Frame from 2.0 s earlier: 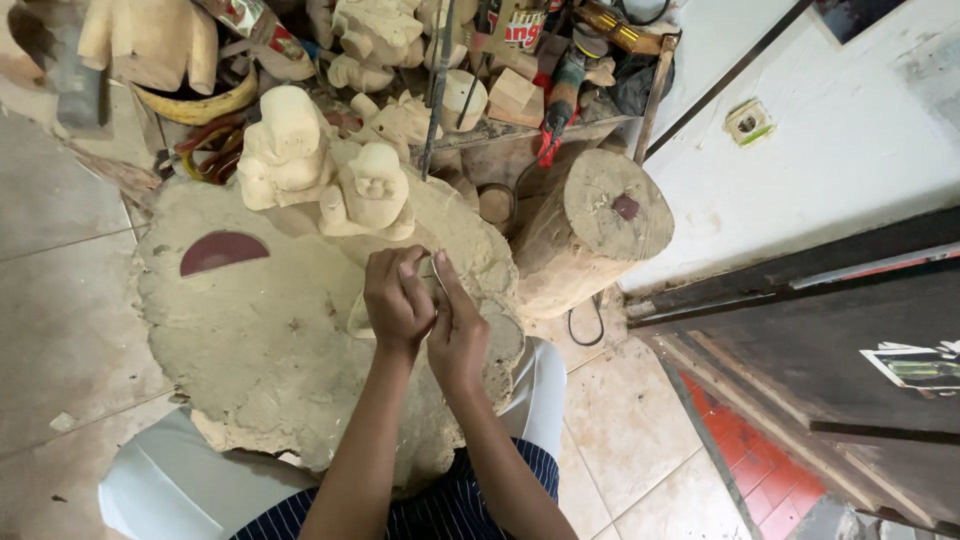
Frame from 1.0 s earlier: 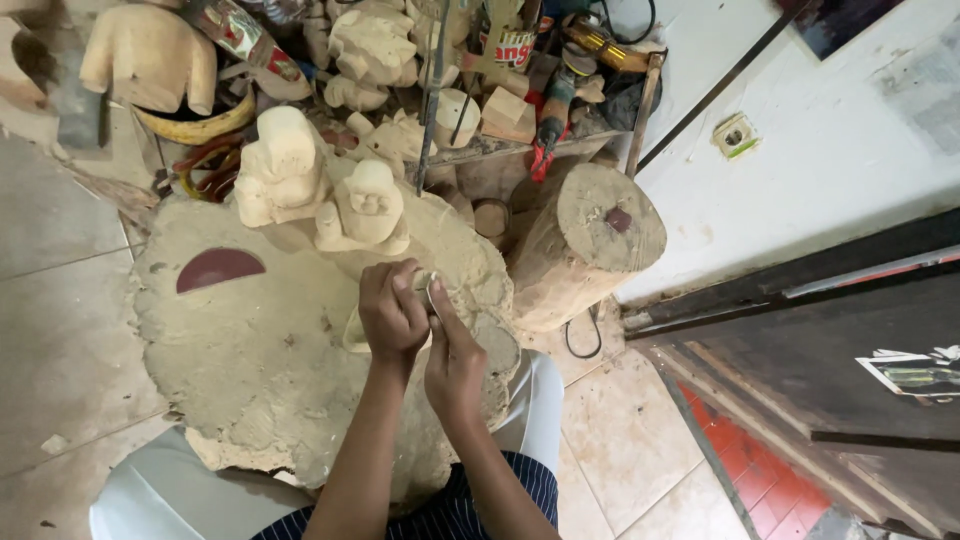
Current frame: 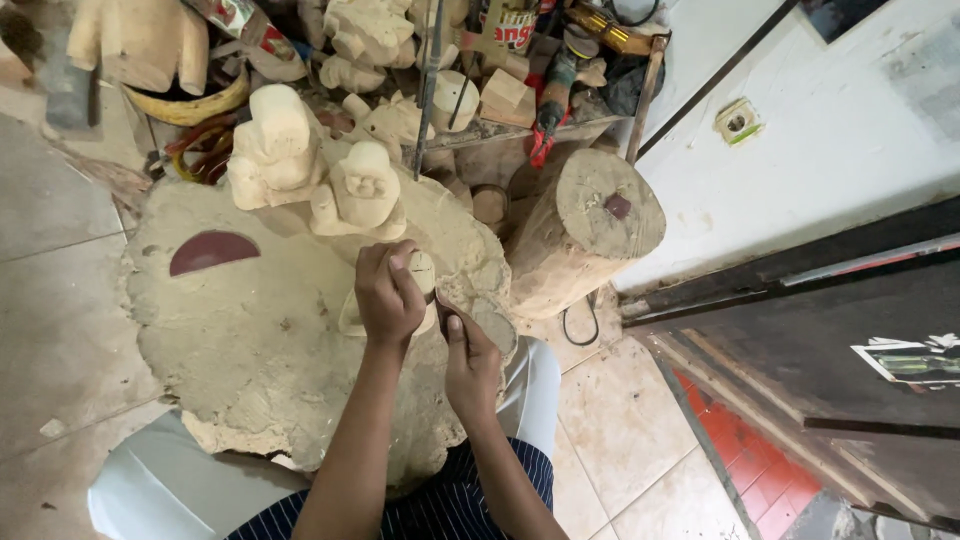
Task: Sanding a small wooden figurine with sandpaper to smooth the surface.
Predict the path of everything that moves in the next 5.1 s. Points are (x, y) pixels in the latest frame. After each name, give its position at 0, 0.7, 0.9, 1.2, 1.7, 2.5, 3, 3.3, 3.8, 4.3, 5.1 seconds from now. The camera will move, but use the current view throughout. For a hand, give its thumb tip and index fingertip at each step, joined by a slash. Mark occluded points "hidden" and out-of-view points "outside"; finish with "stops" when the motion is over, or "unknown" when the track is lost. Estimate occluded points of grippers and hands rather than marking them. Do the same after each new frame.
small carved wooden figurine: (413, 288) (404, 302) (401, 288) (397, 290) (394, 294) (386, 288) (401, 284) stops
dark red sandpaper piece: (442, 312) (461, 300) (454, 273) (428, 289) (418, 288) (405, 276) (434, 333) (425, 285) (420, 282) (411, 281) (411, 277)
left hand: (393, 257)/(420, 247) (396, 250)/(413, 243) (408, 278)/(383, 246) (373, 267)/(394, 260) (368, 264)/(400, 262) stops
right hand: (454, 316)/(443, 297) (480, 281)/(468, 270) (483, 259)/(473, 243) (428, 300)/(421, 275) (425, 303)/(414, 271) (425, 296)/(400, 273) (445, 352)/(432, 325) (436, 305)/(422, 277) (432, 306)/(415, 279) (432, 302)/(411, 277) (431, 303)/(409, 273)

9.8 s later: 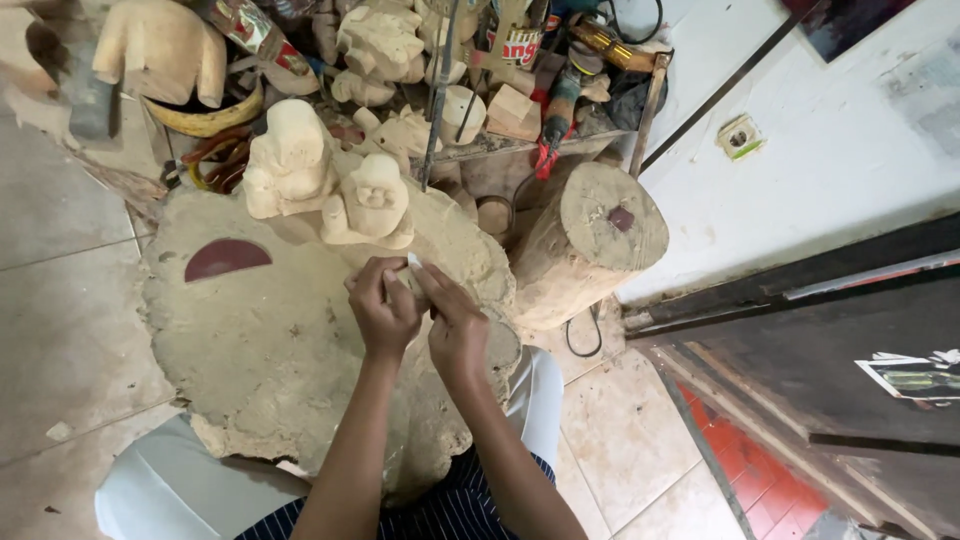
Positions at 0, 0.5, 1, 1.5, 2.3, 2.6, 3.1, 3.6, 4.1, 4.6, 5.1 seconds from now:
small carved wooden figurine: (406, 293) (407, 291) (414, 290) (412, 301) (404, 312) (403, 314) (407, 300) (398, 299) (387, 305) (384, 307) (408, 296)
dark red sandpaper piece: (415, 272) (421, 272) (433, 276) (470, 305) (471, 318) (471, 317) (467, 318) (420, 306) stops
left hand: (386, 271)/(412, 267) (390, 271)/(413, 266) (388, 270)/(415, 263) (409, 269)/(417, 263) (413, 238)/(414, 248) (430, 270)/(435, 269) (389, 247)/(409, 257) (409, 256)/(400, 257) (410, 255)/(404, 278) (404, 250)/(405, 275) (416, 265)/(416, 245)
right hand: (446, 296)/(416, 268) (443, 300)/(418, 274) (442, 282)/(417, 254) (476, 302)/(473, 289) (479, 301)/(466, 305) (489, 302)/(470, 302) (476, 312)/(472, 297) (421, 323)/(419, 287) (419, 313)/(412, 281) (427, 340)/(417, 308) (424, 300)/(418, 285)

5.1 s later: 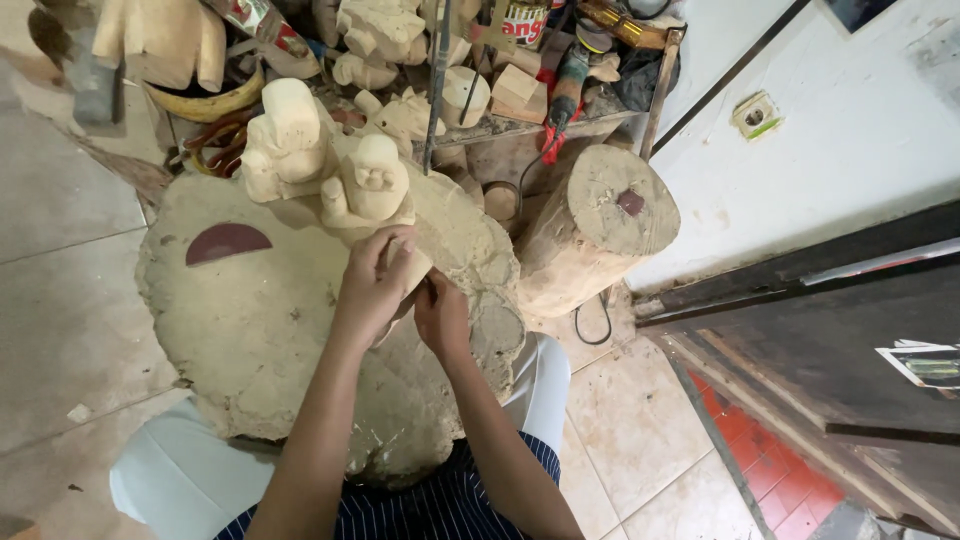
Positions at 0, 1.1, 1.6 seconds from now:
dark red sandpaper piece: (422, 293) (414, 317) (423, 299)
right hand: (425, 285)/(419, 270) (417, 335)/(414, 300) (423, 298)/(407, 273)

